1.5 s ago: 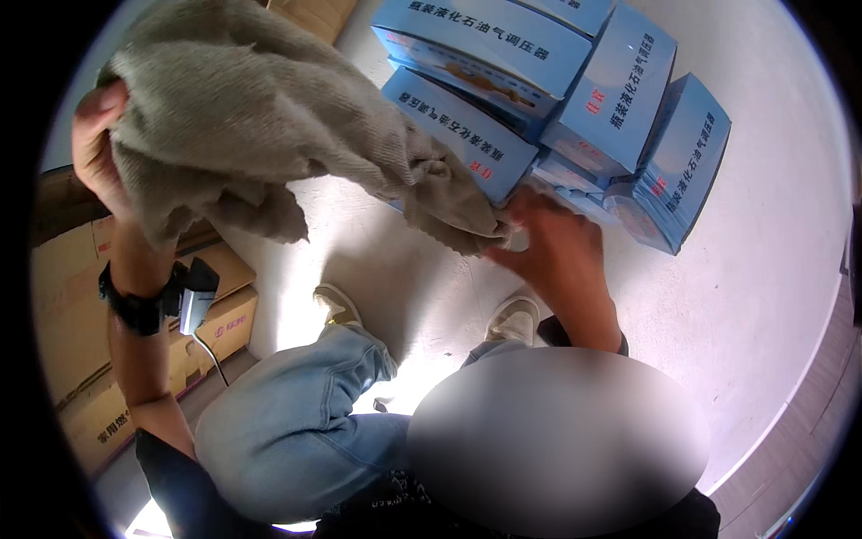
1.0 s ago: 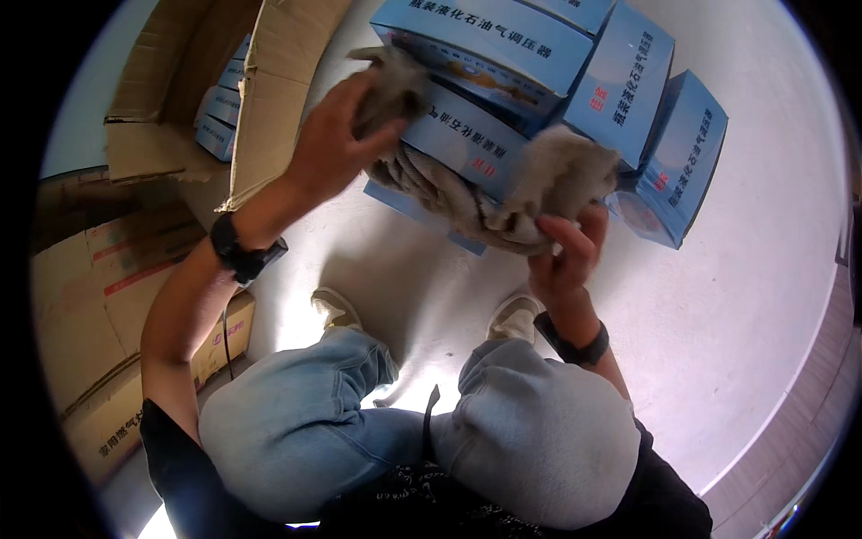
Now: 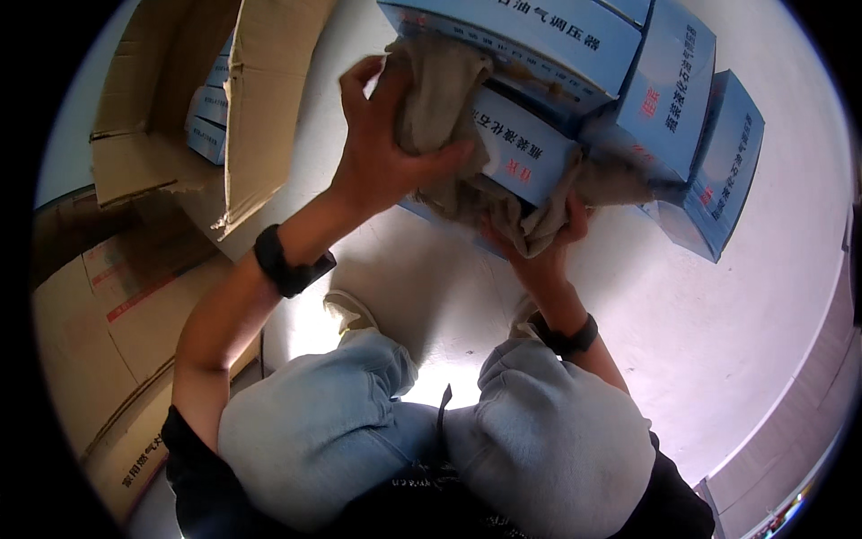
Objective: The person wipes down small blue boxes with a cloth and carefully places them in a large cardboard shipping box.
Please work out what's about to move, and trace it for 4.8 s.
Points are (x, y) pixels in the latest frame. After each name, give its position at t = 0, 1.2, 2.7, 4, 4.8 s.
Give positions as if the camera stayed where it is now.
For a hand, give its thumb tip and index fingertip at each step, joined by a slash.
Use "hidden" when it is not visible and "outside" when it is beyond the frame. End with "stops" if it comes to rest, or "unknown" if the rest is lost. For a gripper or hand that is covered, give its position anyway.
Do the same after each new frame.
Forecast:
grey-brown cloth: (465, 168) (375, 138) (504, 235) (614, 234) (606, 121)
small blue box: (509, 148) (475, 202) (491, 210) (715, 290) (410, 157)
left hand: (455, 145)/(414, 60) (326, 142)/(343, 120) (444, 221)/(455, 169) (508, 235)/(497, 147) (345, 167)/(372, 170)
right hand: (485, 217)/(568, 189) (384, 200)/(374, 146) (487, 272)/(555, 223) (689, 272)/(731, 243) (490, 263)/(482, 179)

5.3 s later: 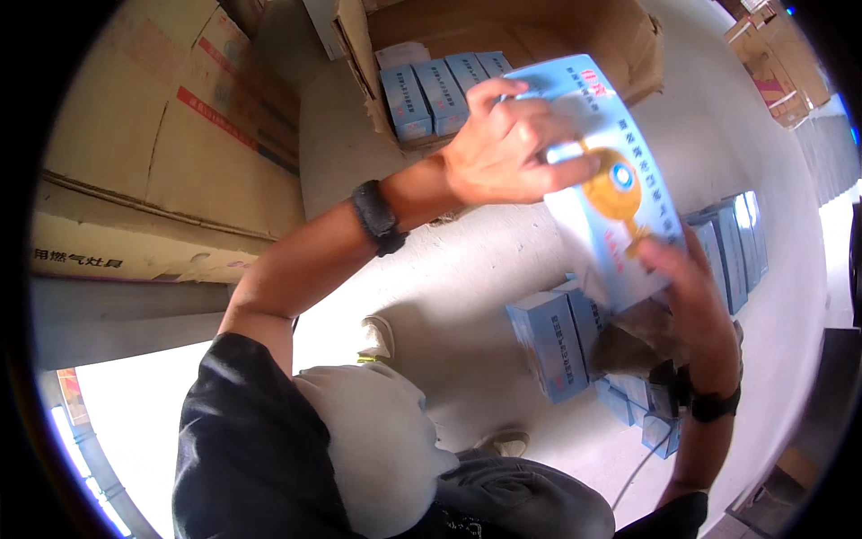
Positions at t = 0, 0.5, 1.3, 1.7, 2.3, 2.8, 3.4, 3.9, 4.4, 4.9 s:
small blue box: (599, 182) (525, 96) (600, 9) (561, 39) (529, 87) (529, 82) (527, 71) (535, 77) (527, 83) (527, 84)
small blue box: (493, 65) (493, 65) (493, 65) (493, 65) (496, 82) (495, 79) (497, 77) (504, 76) (496, 82) (496, 84)
left hand: (553, 167)/(582, 161) (508, 161)/(508, 75) (621, 84)/outside (573, 75)/(555, 27) (527, 130)/(521, 95) (520, 130)/(524, 85) (513, 135)/(526, 88) (514, 123)/(521, 89) (506, 109)/(505, 93) (499, 114)/(505, 91)
right hand: (641, 237)/(630, 203) (541, 103)/(560, 88) (605, 52)/(625, 23) (552, 58)/(572, 35) (541, 102)/(535, 87) (536, 86)/(536, 88) (534, 83)/(533, 90) (525, 94)/(532, 95) (521, 104)/(528, 76) (521, 98)/(525, 77)

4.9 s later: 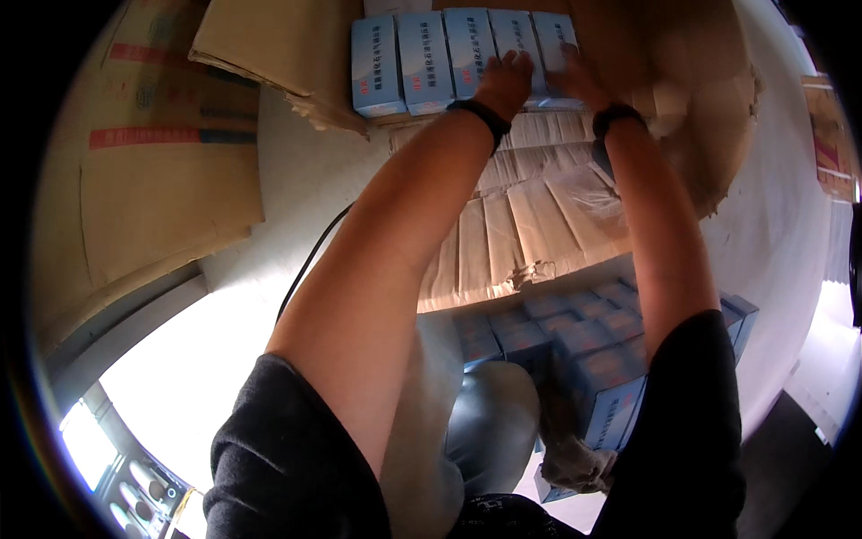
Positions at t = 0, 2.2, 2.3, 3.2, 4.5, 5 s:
grey-brown cloth: (572, 455) (505, 455) (500, 454) (537, 398) (505, 385) (499, 393)
small blue box: (478, 341) hidden hidden (499, 377) (505, 380) (493, 389)
left hand: (508, 87)/(524, 60) (452, 343)/(478, 315) (434, 358)/(467, 332) (497, 397)/(520, 372) (471, 353)/(520, 356) (474, 386)/(516, 375)
right hand: (541, 73)/(557, 46) (499, 489)/(516, 494) (496, 485)/(509, 491) (475, 402)/(508, 398) (483, 414)/(496, 421) (483, 406)/(497, 414)

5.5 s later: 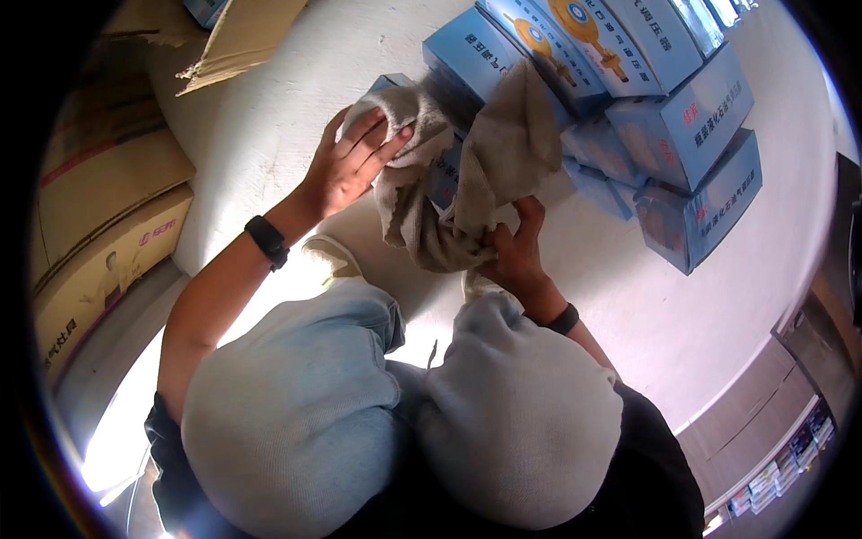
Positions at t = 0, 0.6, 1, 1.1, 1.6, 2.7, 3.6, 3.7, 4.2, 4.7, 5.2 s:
grey-brown cloth: (458, 175) (481, 170) (456, 205) (460, 190) (465, 237) (651, 69) (695, 33) stops
small blue box: (438, 168) (444, 140) (395, 121) (384, 116) (410, 107) (657, 1) (441, 127) (431, 128) outside hidden hidden
left hand: (372, 167)/(409, 129) (430, 177)/(468, 141) (397, 202)/(402, 208) (395, 201)/(394, 213) (422, 214)/(444, 200) unknown
right hand: (472, 244)/(488, 231) (473, 225)/(476, 216) (467, 278)/(485, 263) (474, 285)/(504, 235) (438, 197)/(426, 107) (709, 93)/(755, 61) (476, 215)/(516, 165) (472, 221)/(509, 167) (429, 37)/outside unknown

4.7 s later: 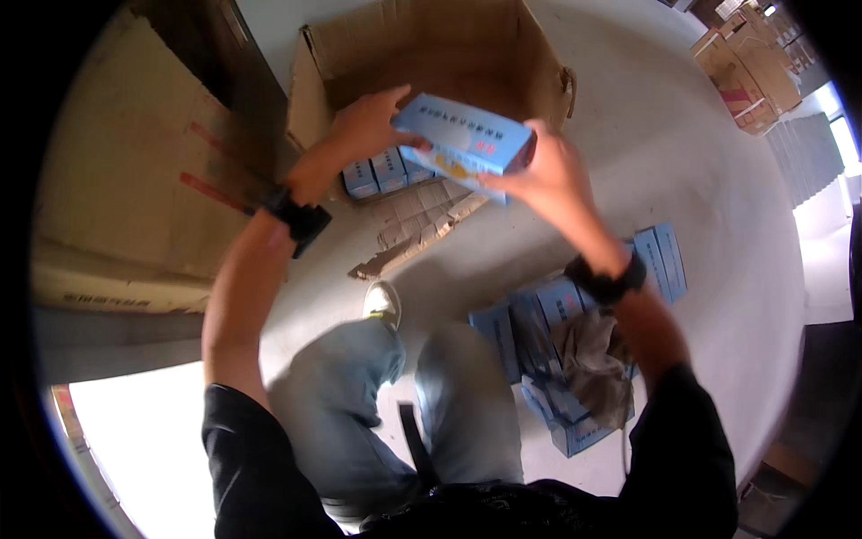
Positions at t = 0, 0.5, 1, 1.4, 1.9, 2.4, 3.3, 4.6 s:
grey-brown cloth: (595, 364) (595, 364) (595, 364) (595, 364) (595, 364) (595, 364) (569, 347) (554, 350)
small blue box: (465, 146) (496, 110) (489, 129) (492, 130) (486, 125) hidden hidden hidden
small blue box: (498, 340) (498, 340) (498, 340) (498, 340) (498, 340) (498, 340) (501, 343) (504, 297)
left hand: (430, 147)/(409, 92) (480, 142)/(479, 112) (454, 181)/(472, 147) (452, 181)/(473, 146) (453, 175)/(469, 151) (519, 237)/(531, 214) (448, 353)/(472, 336) (491, 361)/(529, 332)
right hand: (488, 182)/(522, 141) (498, 125)/(515, 123) (490, 159)/(499, 150) (498, 163)/(511, 153) (485, 162)/(494, 152) (614, 306)/(641, 257) (576, 388)/(581, 381) (509, 413)/(524, 397)

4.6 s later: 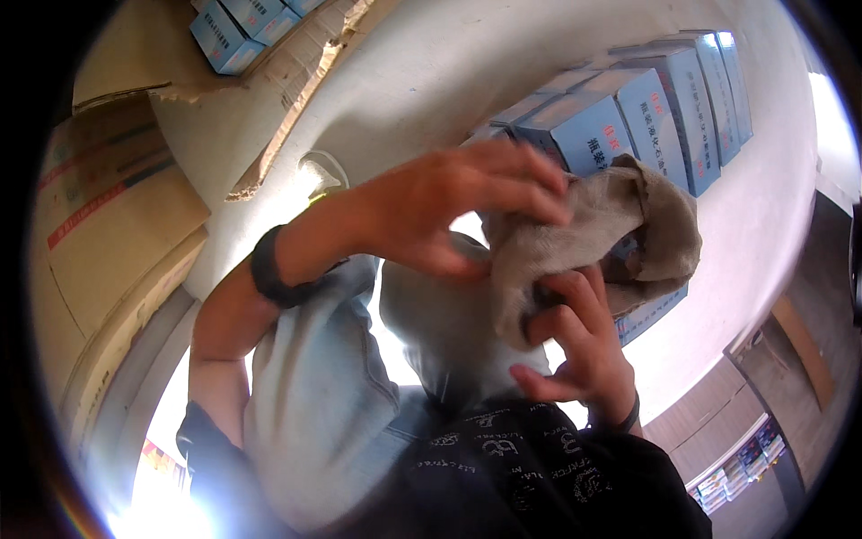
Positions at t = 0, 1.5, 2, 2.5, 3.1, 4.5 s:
grey-brown cloth: (599, 243) (531, 203) (448, 251) (453, 225) (416, 187) (400, 106)
small blue box: (488, 141) (509, 205) (456, 169) (450, 147) (493, 180) outside
left hand: (487, 267)/(550, 214) (474, 204)/(481, 157) (367, 183)/(388, 108) (375, 172)/(386, 69) (379, 209)/(404, 87) (387, 145)/(373, 75)
right hand: (530, 358)/(553, 334) (527, 287)/(541, 253) (497, 329)/(537, 252) (466, 293)/(512, 203) (407, 264)/(409, 220) (450, 92)/(492, 31)

